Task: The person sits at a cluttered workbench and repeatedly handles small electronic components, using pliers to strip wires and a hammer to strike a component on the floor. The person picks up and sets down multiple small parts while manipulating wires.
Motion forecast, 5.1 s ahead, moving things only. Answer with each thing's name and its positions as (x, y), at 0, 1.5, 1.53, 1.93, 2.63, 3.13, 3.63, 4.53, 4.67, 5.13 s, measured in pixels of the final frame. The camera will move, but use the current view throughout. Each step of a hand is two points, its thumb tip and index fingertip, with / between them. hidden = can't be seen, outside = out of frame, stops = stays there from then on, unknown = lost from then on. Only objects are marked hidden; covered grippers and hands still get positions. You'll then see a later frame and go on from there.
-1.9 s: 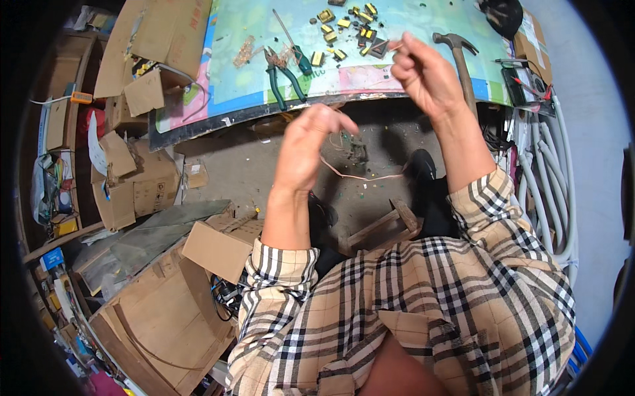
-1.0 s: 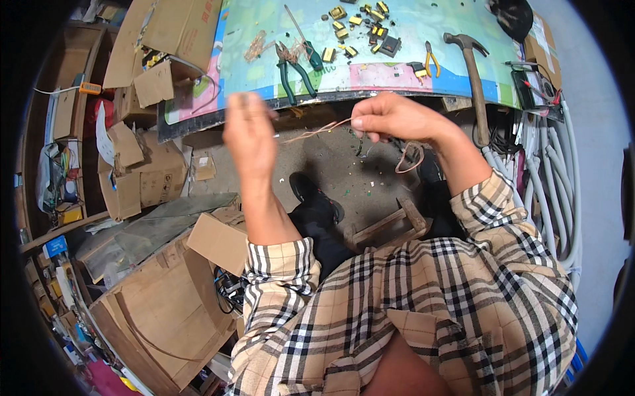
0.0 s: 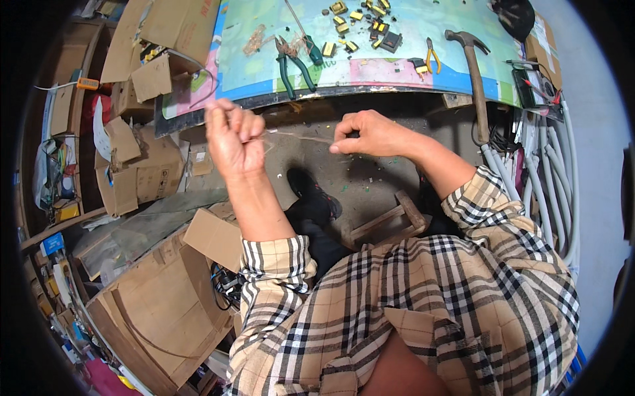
long strand of copper wire: (293, 136) (262, 154) (280, 150) (313, 132) (336, 129) (285, 117) (271, 131) (220, 170) (196, 155) (284, 146)
small tangle of copper wire: (297, 45) (297, 45) (297, 45) (297, 45) (297, 45) (297, 45) (297, 45) (297, 45) (297, 45) (328, 32)
left hand: (203, 106)/(222, 109) (208, 115)/(234, 104) (236, 105)/(261, 96) (295, 89)/(306, 93) (334, 129)/(329, 131) (256, 118)/(253, 119) (172, 168)/(160, 149) (164, 178)/(162, 166) (161, 180)/(163, 167) (254, 128)/(244, 120)
right hand: (335, 150)/(349, 152) (359, 122)/(362, 112) (342, 124)/(342, 113) (324, 138)/(330, 150) (340, 124)/(353, 133) (380, 67)/(385, 78) (413, 73)/(420, 75) (372, 115)/(372, 107) (356, 73)/(361, 67) (346, 21)/(347, 23)

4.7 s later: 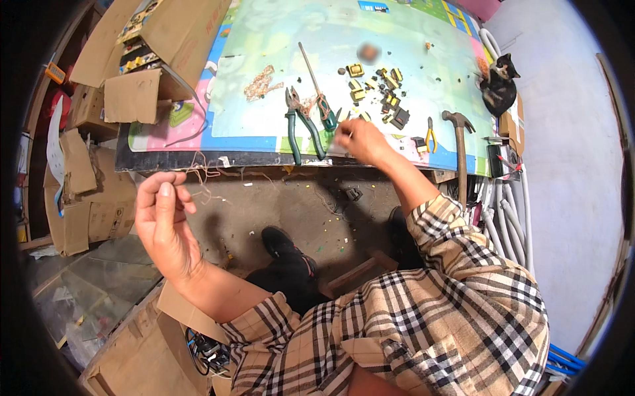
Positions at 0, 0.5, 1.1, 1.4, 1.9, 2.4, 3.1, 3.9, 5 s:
long strand of copper wire: (203, 173) (273, 187) (266, 179) (217, 179) hidden hidden hidden hidden hidden
small tangle of copper wire: (309, 104) (327, 101) (315, 140) (390, 118) (363, 166) hidden hidden hidden hidden
small transformer with copper coil: (369, 52) (369, 52) (369, 52) (369, 52) (369, 52) (369, 52) (369, 52) (380, 36) (348, 138)
left hand: (167, 184)/(171, 173) (253, 167)/(245, 158) (256, 154)/(254, 146) (176, 167)/(175, 167) (159, 183)/(164, 178) (226, 165)/(220, 160) (219, 167)/(211, 155) (256, 162)/(244, 147) (341, 155)/(336, 142)
right hand: (337, 141)/(342, 136) (337, 95)/(337, 96) (326, 128)/(324, 129) (407, 121)/(403, 120) (388, 144)/(389, 145) (294, 166)/(294, 153) (396, 54)/(400, 50) (391, 40)/(377, 43) (426, 109)/(421, 107)

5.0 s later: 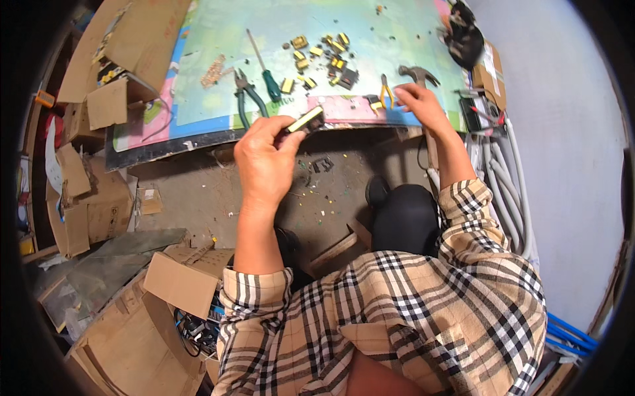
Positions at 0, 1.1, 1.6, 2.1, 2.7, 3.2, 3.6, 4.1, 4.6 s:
claw hammer with wooden handle: (422, 89) (416, 123) (368, 180) (357, 187) (358, 180) (363, 190) (367, 195) (366, 194) (388, 185)
small transformer with copper coil: (308, 121) (323, 188) (337, 183) (339, 189) (347, 188) (348, 191) (348, 192) (349, 190) (359, 187)
left hand: (297, 135)/(290, 122) (319, 193)/(315, 189) (332, 190)/(329, 184) (334, 194)/(329, 190) (345, 194)/(343, 196) (343, 192)/(349, 196) (343, 192)/(347, 195) (343, 189)/(347, 195) (349, 190)/(349, 193)
right hand: (397, 91)/(394, 91) (409, 158)/(412, 155) (377, 195)/(383, 192) (372, 202)/(378, 196) (372, 195)/(375, 187) (380, 205)/(382, 198) (383, 207)/(386, 199) (383, 208)/(384, 201) (390, 200)/(390, 194)

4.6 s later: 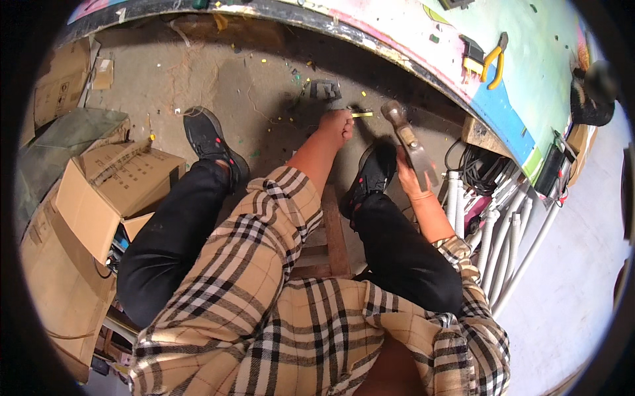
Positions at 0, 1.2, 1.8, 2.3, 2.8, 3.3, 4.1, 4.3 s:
claw hammer with wooden handle: (409, 144) (390, 145) (394, 144) (399, 135) (392, 133) (384, 134) (411, 138) (380, 140)
left hand: (351, 114)/(349, 117) (359, 112)/(352, 121) (359, 114)/(348, 118) (349, 124)/(344, 115) stops
right hand: (398, 156)/(402, 151) (399, 166)/(401, 159) (395, 171)/(398, 166) (396, 156)/(400, 156) (394, 154)/(399, 146) (391, 157)/(394, 152) (395, 156)/(398, 144) (390, 163)/(393, 156)

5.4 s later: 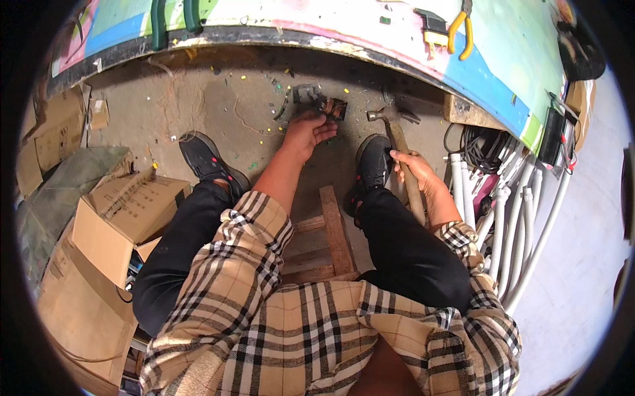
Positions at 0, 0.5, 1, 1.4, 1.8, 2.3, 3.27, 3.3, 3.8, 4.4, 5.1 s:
claw hammer with wooden handle: (403, 153) (443, 198) stops
small transformer with copper coil: (334, 108) (345, 108) (366, 107) (469, 103) (493, 91) (445, 64) (390, 25) (386, 26) (395, 24) (420, 21) (443, 61)
black plastic transformer frame: hidden hidden (360, 104) (345, 59) (436, 112) hidden hidden hidden hidden hidden hidden
left hand: (324, 115)/(324, 115) (334, 116)/(328, 120) (340, 131)/(326, 133) (307, 76)/(309, 75) (411, 129)/(397, 80) (429, 59)/(434, 12) (347, 41)/outside (339, 38)/(342, 5) outside/(317, 11) (400, 41)/outside (340, 28)/(336, 19)
right hand: (393, 153)/(395, 158) (378, 155)/(383, 153) (385, 142)/(402, 108) (466, 126)/(466, 91) (497, 124)/(495, 84) (470, 80)/(500, 56) (409, 39)/(394, 6) (406, 39)/(395, 7) (410, 35)/(404, 11) (430, 45)/(437, 15) (464, 73)/(443, 47)

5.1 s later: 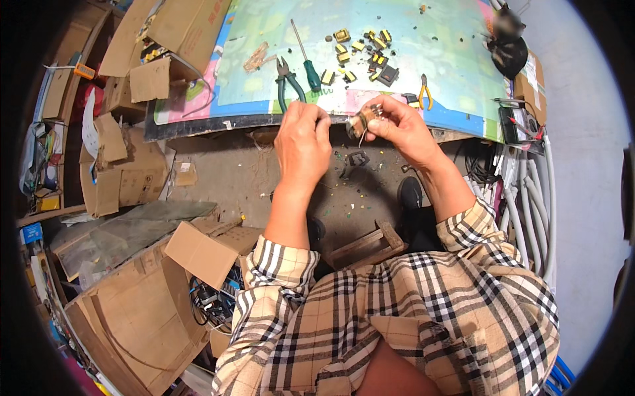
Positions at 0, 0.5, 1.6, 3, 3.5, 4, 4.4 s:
small transformer with copper coil: (362, 122) (365, 114) (387, 95) (410, 84) (392, 98) (374, 118) (369, 124)
thin yellow strip: (361, 139) (366, 142) (373, 142) (309, 130) (387, 160) hidden hidden
left hand: (326, 122)/(323, 120) (365, 164)/(359, 162) (368, 166)/(362, 171) (302, 133)/(305, 140) (345, 137)/(348, 142) (361, 132)/(352, 117) (352, 128)/(350, 129)
right hand: (371, 122)/(363, 115) (371, 113)/(366, 112) (392, 93)/(388, 94) (416, 85)/(413, 83) (400, 98)/(392, 91) (387, 120)/(377, 108) (379, 124)/(368, 114)

